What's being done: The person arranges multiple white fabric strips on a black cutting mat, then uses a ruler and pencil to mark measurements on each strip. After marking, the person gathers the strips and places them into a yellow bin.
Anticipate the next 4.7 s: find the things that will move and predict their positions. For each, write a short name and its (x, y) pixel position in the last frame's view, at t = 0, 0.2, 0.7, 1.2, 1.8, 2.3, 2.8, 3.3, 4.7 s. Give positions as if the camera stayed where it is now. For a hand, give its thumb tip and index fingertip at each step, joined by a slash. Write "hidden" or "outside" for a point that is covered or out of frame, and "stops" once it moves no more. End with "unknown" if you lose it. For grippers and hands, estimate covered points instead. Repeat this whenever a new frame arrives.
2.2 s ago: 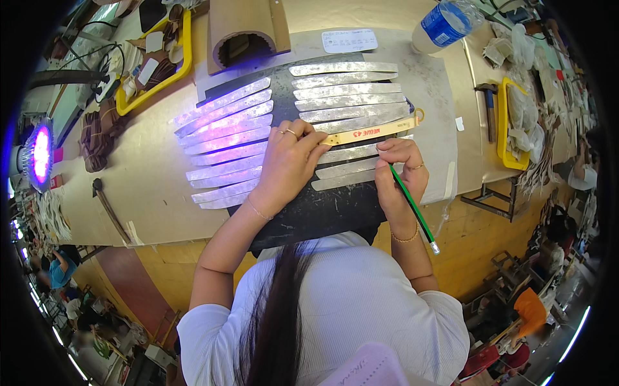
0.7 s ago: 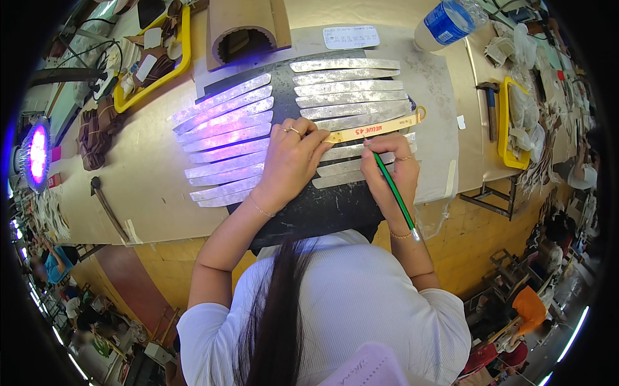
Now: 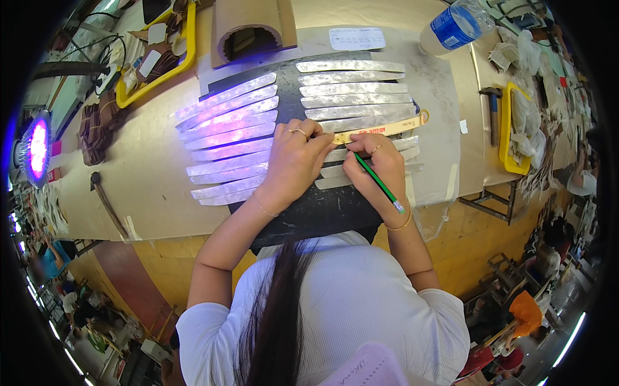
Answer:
yellow ruler template with red lettering: (369, 131) (369, 131) (372, 126) (370, 120) (369, 120) (371, 118) (368, 120) (367, 109) (367, 110)
green pencil: (374, 178) (373, 176) (398, 181) (395, 181) (384, 172) (372, 161) (394, 155) (398, 158) (390, 127)
left hand: (331, 148)/(331, 139) (332, 148)/(330, 140) (333, 143)/(330, 134) (331, 135)/(331, 125) (331, 135)/(330, 125) (332, 134)/(331, 125) (334, 134)/(332, 125) (328, 121)/(327, 111) (333, 121)/(329, 111)
right hand: (351, 154)/(357, 148) (351, 152)/(356, 148) (365, 151)/(370, 145) (366, 152)/(371, 144) (355, 144)/(362, 138) (350, 137)/(358, 133) (359, 125)/(369, 128) (368, 128)/(376, 136) (352, 101)/(371, 119)

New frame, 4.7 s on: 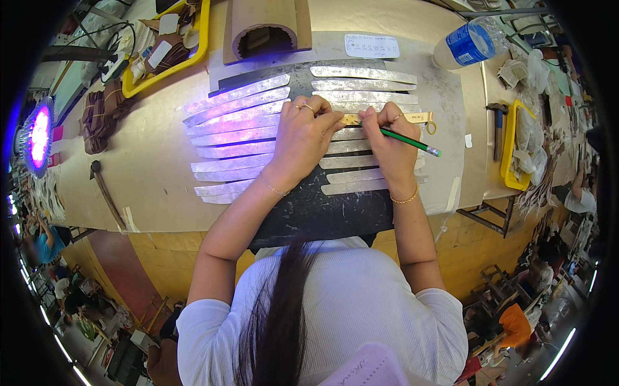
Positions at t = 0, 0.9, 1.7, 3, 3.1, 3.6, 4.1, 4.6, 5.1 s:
yellow ruler template with red lettering: (377, 119) (374, 118) (374, 109) (374, 107) (374, 107) (373, 107) (372, 106) (374, 95) (373, 96)
green pencil: (399, 138) (394, 131) (413, 141) (399, 123) (399, 123) (394, 122) (389, 122) (412, 128) (410, 130)
left hand: (342, 127)/(339, 116) (342, 125)/(342, 116) (339, 115)/(338, 104) (338, 115)/(337, 104) (339, 115)/(337, 105) (339, 114)/(337, 105) (340, 113)/(338, 105) (337, 103)/(334, 93) (338, 103)/(335, 93)
right hand: (364, 109)/(380, 128) (362, 109)/(376, 127) (378, 105)/(385, 128) (359, 95)/(377, 119) (359, 95)/(377, 119) (359, 97)/(374, 117) (358, 97)/(372, 116) (383, 93)/(386, 115) (379, 96)/(385, 119)

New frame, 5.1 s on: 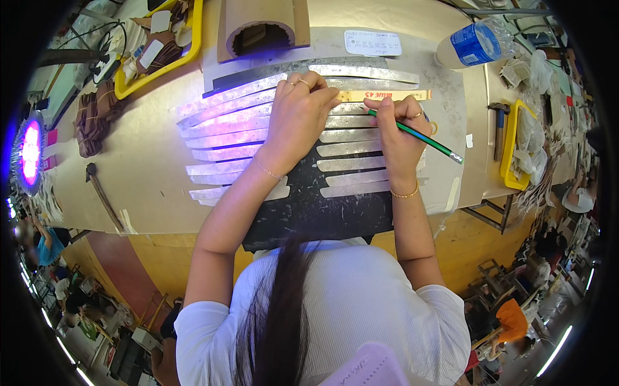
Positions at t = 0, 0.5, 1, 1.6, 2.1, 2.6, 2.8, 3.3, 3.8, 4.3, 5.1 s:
yellow ruler template with red lettering: (374, 96) (370, 95) (368, 95) (373, 84) (373, 84) (373, 83) (373, 83) (373, 83) (376, 81) (369, 81) (376, 64)
green pencil: (412, 132) (406, 115) (391, 108) (417, 104) (413, 107) (409, 108) (409, 109) (408, 109) (406, 100) (389, 92) (424, 97)
left hand: (337, 103)/(334, 92) (338, 102)/(335, 93) (339, 101)/(337, 94) (340, 94)/(337, 86) (338, 90)/(335, 81) (336, 89)/(333, 79) (336, 89)/(333, 80) (336, 89)/(333, 80) (336, 90)/(333, 80) (338, 88)/(335, 81) (333, 70)/(329, 61)
right hand: (380, 96)/(387, 120) (368, 88)/(382, 109) (357, 85)/(373, 103) (377, 74)/(388, 99) (372, 77)/(386, 102) (371, 81)/(382, 102) (368, 80)/(383, 103) (370, 81)/(382, 102) (363, 75)/(380, 95) (355, 73)/(371, 89) (391, 62)/(396, 86)

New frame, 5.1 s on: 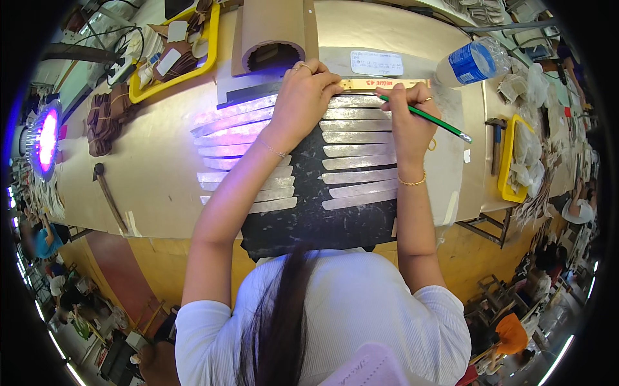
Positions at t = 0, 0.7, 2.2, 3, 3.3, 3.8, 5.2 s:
yellow ruler template with red lettering: (379, 84) (377, 94) (360, 67) (298, 200) (250, 224) (250, 209) (248, 207)
green pencil: (423, 115) (416, 120) (437, 131) (360, 209) (353, 211) (356, 208) (353, 216)
left hand: (340, 89)/(336, 80) (341, 97)/(338, 87) (336, 87)/(337, 79) (287, 214)/(293, 196) (287, 227)/(286, 214) (266, 215)/(264, 203) (265, 210)/(263, 201)
right hand: (393, 82)/(397, 104) (385, 87)/(393, 112) (429, 70)/(424, 60) (313, 201)/(312, 186) (302, 206)/(304, 198) (327, 187)/(329, 180) (324, 194)/(327, 188)

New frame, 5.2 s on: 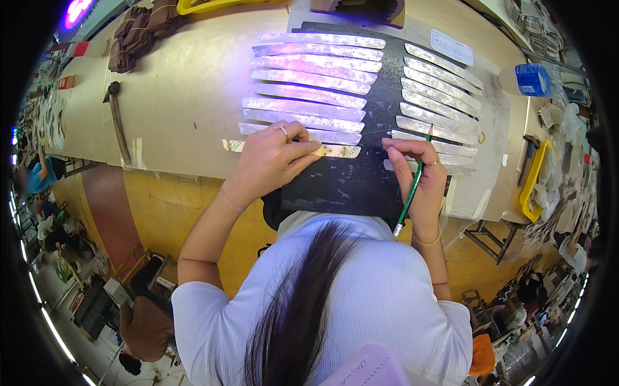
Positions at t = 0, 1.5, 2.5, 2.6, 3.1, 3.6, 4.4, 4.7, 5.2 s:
yellow ruler template with red lettering: (294, 149) (287, 150) (296, 135) (297, 135) (296, 135) (294, 133) (291, 134) (292, 135) (295, 121)
green pencil: (415, 181) (357, 184) (391, 187) (387, 184) (380, 183) (374, 182) (358, 165) (391, 163) (392, 166)
left hand: (314, 157)/(315, 145) (318, 156)/(316, 150) (319, 145)/(321, 133) (318, 145)/(321, 134) (316, 144)/(319, 132) (317, 143)/(317, 133) (319, 140)/(318, 134) (317, 144)/(318, 133) (318, 131)/(319, 118)
right hand: (389, 151)/(393, 146) (333, 162)/(339, 157) (363, 160)/(367, 155) (362, 159)/(365, 155) (353, 159)/(357, 154) (348, 158)/(353, 152) (333, 146)/(340, 141) (359, 133)/(364, 125) (371, 140)/(373, 130)

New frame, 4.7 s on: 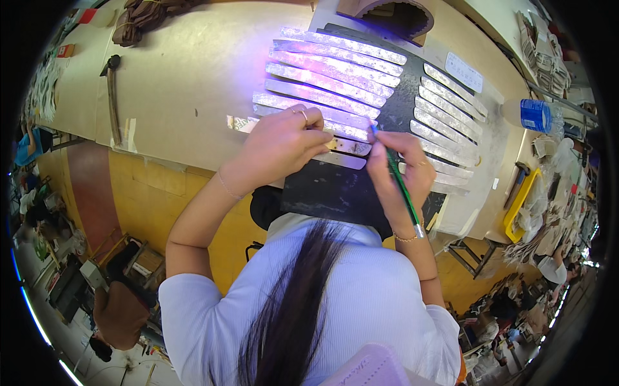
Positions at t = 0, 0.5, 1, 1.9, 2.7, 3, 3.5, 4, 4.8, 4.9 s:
yellow ruler template with red lettering: (300, 136) (304, 123) (302, 123) (302, 122) (307, 110) stops
green pencil: (399, 179) (398, 181) (385, 174) (373, 143) (417, 168) (415, 167) (405, 165) (401, 164) (384, 140) (381, 132)
left hand: (324, 149)/(326, 138) (326, 136)/(329, 123) (327, 136)/(329, 126) (330, 135)/(329, 128) (331, 125)/(335, 111) stops
right hand: (371, 145)/(377, 138) (381, 153)/(385, 144) (363, 149)/(369, 140) (344, 131)/(355, 132) (390, 135)/(392, 138) (385, 135)/(388, 137) (376, 136)/(380, 139) (369, 135)/(375, 137) (350, 116)/(363, 122) (348, 112)/(362, 119)

